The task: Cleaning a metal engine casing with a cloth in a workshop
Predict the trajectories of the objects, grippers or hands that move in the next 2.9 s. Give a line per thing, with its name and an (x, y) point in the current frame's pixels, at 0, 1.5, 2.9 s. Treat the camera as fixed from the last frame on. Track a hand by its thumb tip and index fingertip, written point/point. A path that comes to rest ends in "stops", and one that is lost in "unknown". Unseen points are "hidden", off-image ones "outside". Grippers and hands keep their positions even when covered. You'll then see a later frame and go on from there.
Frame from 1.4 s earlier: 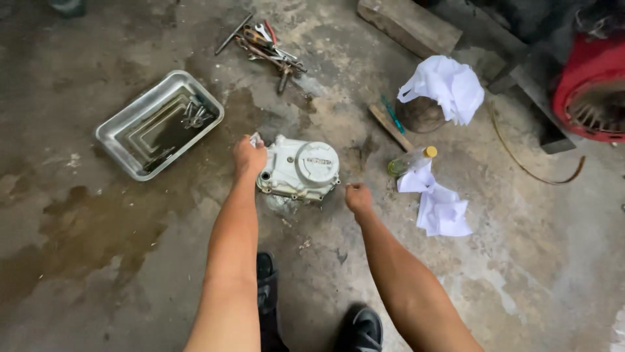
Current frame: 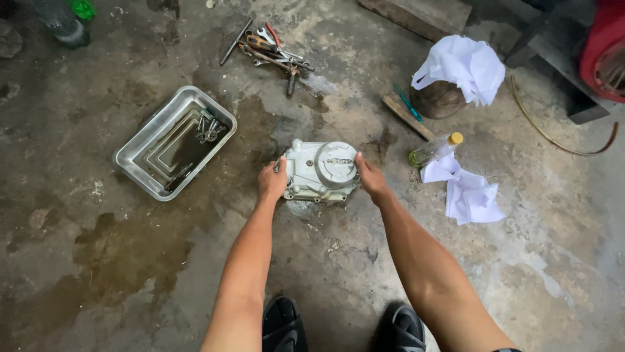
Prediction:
silver metal engine casing: (320, 171) (326, 174) (323, 139)
left hand: (282, 155)/(281, 165) (301, 153)/(287, 162) (291, 122)/(289, 127)
right hand: (355, 151)/(358, 162) (366, 156)/(357, 173) (361, 118)/(368, 134)

